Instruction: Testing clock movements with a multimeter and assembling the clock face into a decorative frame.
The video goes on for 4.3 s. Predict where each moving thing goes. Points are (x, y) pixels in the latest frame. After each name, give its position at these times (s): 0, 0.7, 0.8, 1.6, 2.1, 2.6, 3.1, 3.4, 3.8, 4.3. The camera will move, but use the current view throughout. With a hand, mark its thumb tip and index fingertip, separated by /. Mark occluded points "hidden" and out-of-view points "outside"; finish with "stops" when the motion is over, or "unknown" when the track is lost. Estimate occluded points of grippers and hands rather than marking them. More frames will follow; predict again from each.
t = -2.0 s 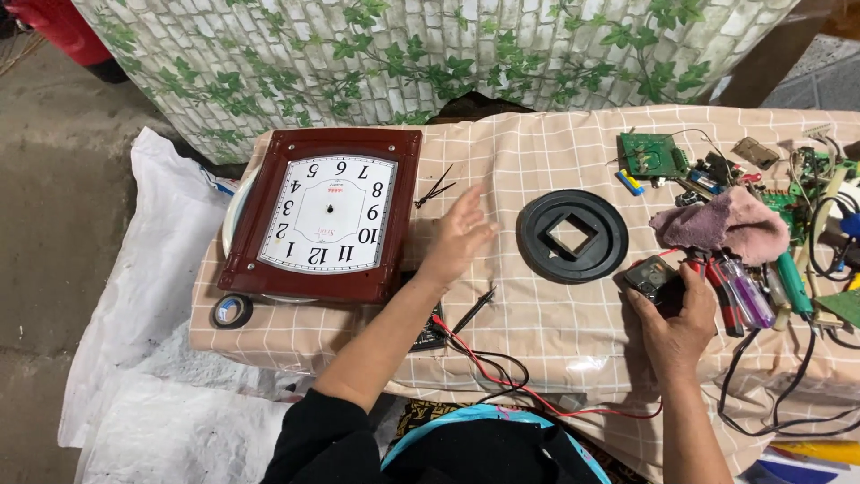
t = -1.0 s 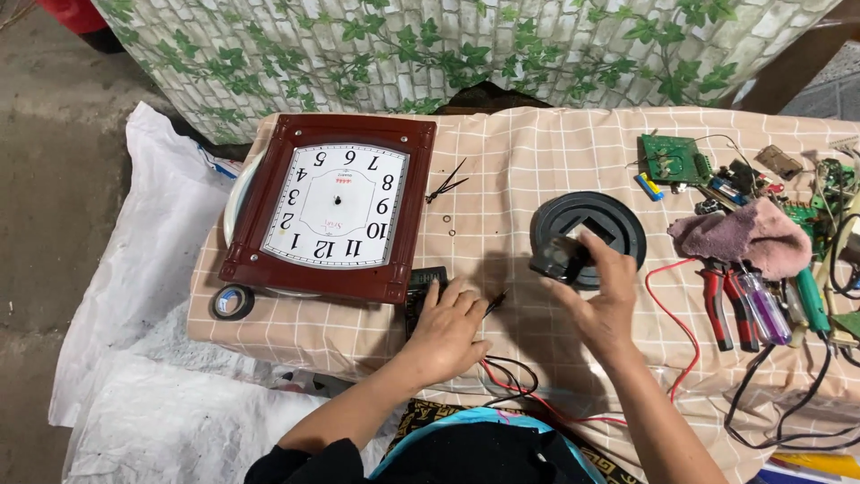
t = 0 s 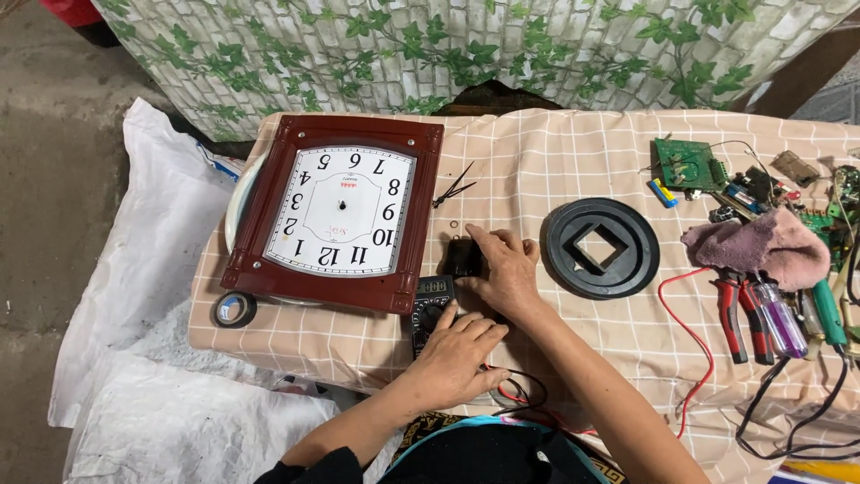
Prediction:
round black plate with square hole: (599, 247) (599, 247) (599, 248) (718, 191) outside (852, 219) stops
red-brown rectangular framed clock: (341, 206) (341, 206) (341, 206) (341, 206) (341, 206) (341, 206) (343, 206) (343, 205) (352, 188) (517, 177)
left hand: (508, 374)/(506, 328) (509, 368)/(512, 323) (514, 369)/(512, 326) (518, 368)/(517, 325) (406, 280)/(393, 243) (273, 221)/(236, 206) (274, 201)/(250, 198) (271, 201)/(250, 198) (274, 182)/(250, 178) (412, 154)/(395, 140)
right hand: (460, 284)/(469, 227) (570, 294)/(590, 244) (583, 303)/(599, 255) (670, 250)/(711, 219) (799, 247)/(856, 232) (734, 216)/(772, 178) (420, 311)/(418, 253) (410, 299)/(405, 255) (433, 294)/(429, 248) (597, 314)/(623, 265)

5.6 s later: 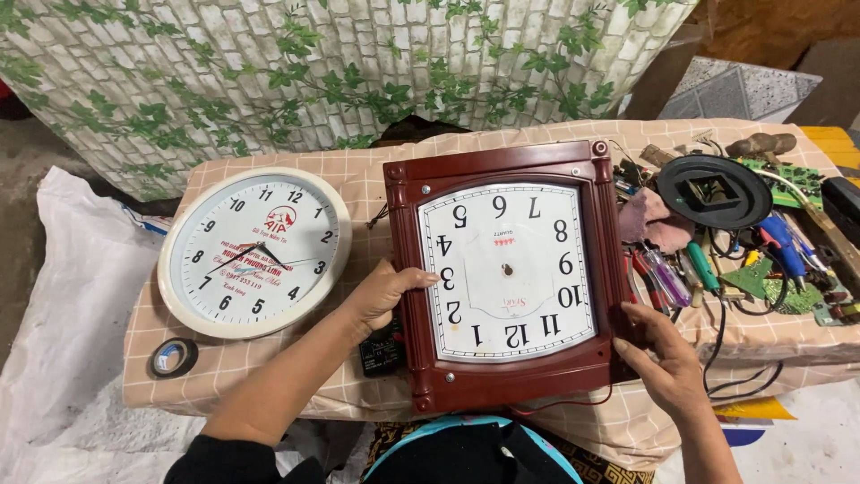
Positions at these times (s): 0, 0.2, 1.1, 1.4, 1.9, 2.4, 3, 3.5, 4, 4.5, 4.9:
red-brown rectangular framed clock: (508, 269) (501, 271) (503, 290) (504, 291) (500, 292) stops
left hand: (435, 276)/(408, 265) (433, 282)/(409, 269) (441, 310)/(449, 299) (449, 310)/(455, 302) (449, 307)/(453, 307) (450, 310)/(454, 307) (448, 310)/(452, 307) (450, 310)/(454, 309) (446, 310)/(450, 312) (451, 310)/(449, 313) (455, 309)/(448, 318)
right hand: (621, 344)/(625, 308) (607, 328)/(618, 280) (514, 321)/(512, 289) (508, 296)/(518, 284) (502, 289)/(512, 286) (501, 294)/(510, 286) (500, 290)/(510, 286) (496, 288)/(512, 285) (502, 285)/(511, 283) (500, 288)/(510, 284) (497, 291)/(508, 284)

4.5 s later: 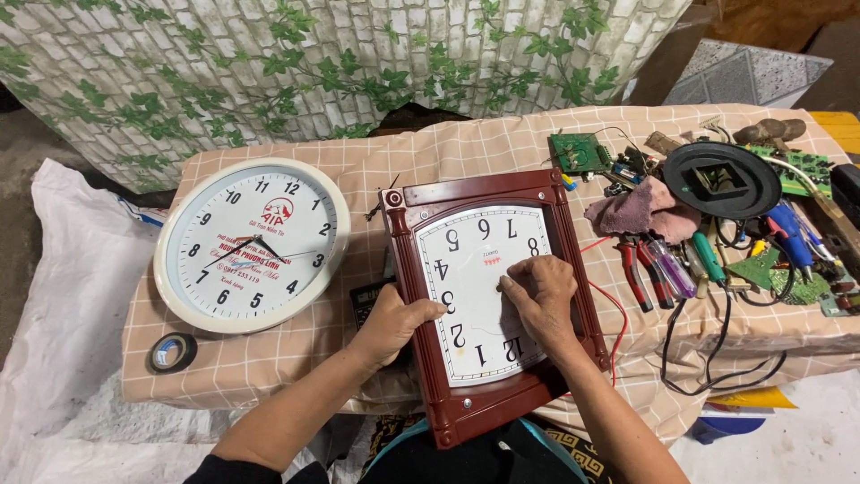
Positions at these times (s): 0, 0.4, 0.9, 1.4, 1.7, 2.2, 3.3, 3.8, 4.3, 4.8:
red-brown rectangular framed clock: (500, 288) (499, 287) (499, 287) (498, 287) (498, 288) (498, 285) (509, 292) (454, 237) (377, 180) (371, 176)
left hand: (453, 304)/(451, 308) (457, 303)/(450, 313) (456, 302)/(445, 319) (456, 301)/(444, 318) (456, 300)/(440, 317) (456, 296)/(437, 313) (442, 290)/(448, 280) (363, 270)/(363, 266) (277, 246)/(274, 233) (277, 238)/(288, 208)
right hand: (503, 280)/(513, 276) (500, 283)/(511, 276) (499, 287)/(512, 278) (502, 283)/(513, 276) (498, 282)/(513, 275) (523, 317)/(519, 291) (600, 448)/(628, 417) (616, 452)/(615, 434) (603, 473)/(608, 468) (605, 469)/(610, 471)

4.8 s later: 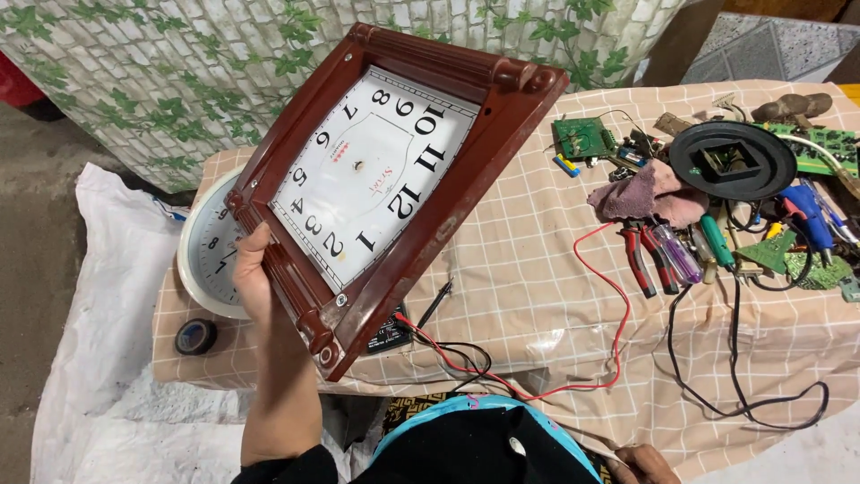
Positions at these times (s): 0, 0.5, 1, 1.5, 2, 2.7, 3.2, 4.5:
red-brown rectangular framed clock: (359, 167) (405, 187) (489, 262) (508, 272) (516, 270) (519, 264) (521, 263) (517, 243)
left hand: (270, 227)/(281, 199) (308, 238)/(311, 235) (406, 267)/(411, 263) (433, 270)/(433, 267) (438, 271)/(440, 270) (441, 257)/(451, 251) (441, 251)/(455, 249) (449, 262)/(456, 255)
right hand: (609, 457)/(615, 460) (611, 461)/(609, 441) (609, 463)/(609, 463) (677, 410)/(682, 420) (632, 327)/(645, 296) (612, 301)/(626, 271) (618, 299)/(631, 273) (609, 273)/(622, 252)

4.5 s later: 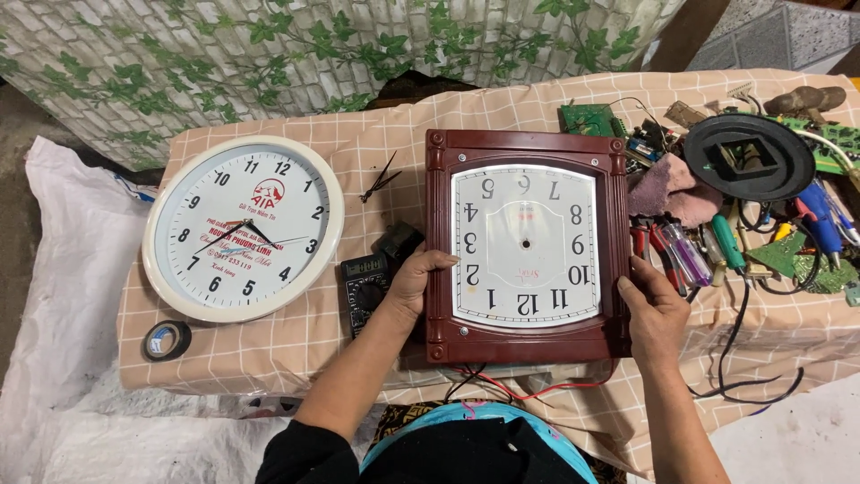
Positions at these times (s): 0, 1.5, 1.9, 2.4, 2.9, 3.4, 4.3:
red-brown rectangular framed clock: (525, 243) (472, 93) (471, 100) (487, 137) (518, 229) (527, 239) (526, 244)
left hand: (451, 263)/(458, 254) (349, 127)/(367, 123) (336, 143)/(346, 135) (354, 169)/(380, 152) (423, 245)/(429, 238) (454, 247)/(467, 242) (457, 247)/(462, 247)
right hand: (622, 278)/(637, 256) (579, 329)/(584, 299) (577, 329)/(581, 302) (581, 328)/(582, 304) (672, 305)/(650, 280) (638, 304)/(647, 275) (619, 304)/(638, 277)

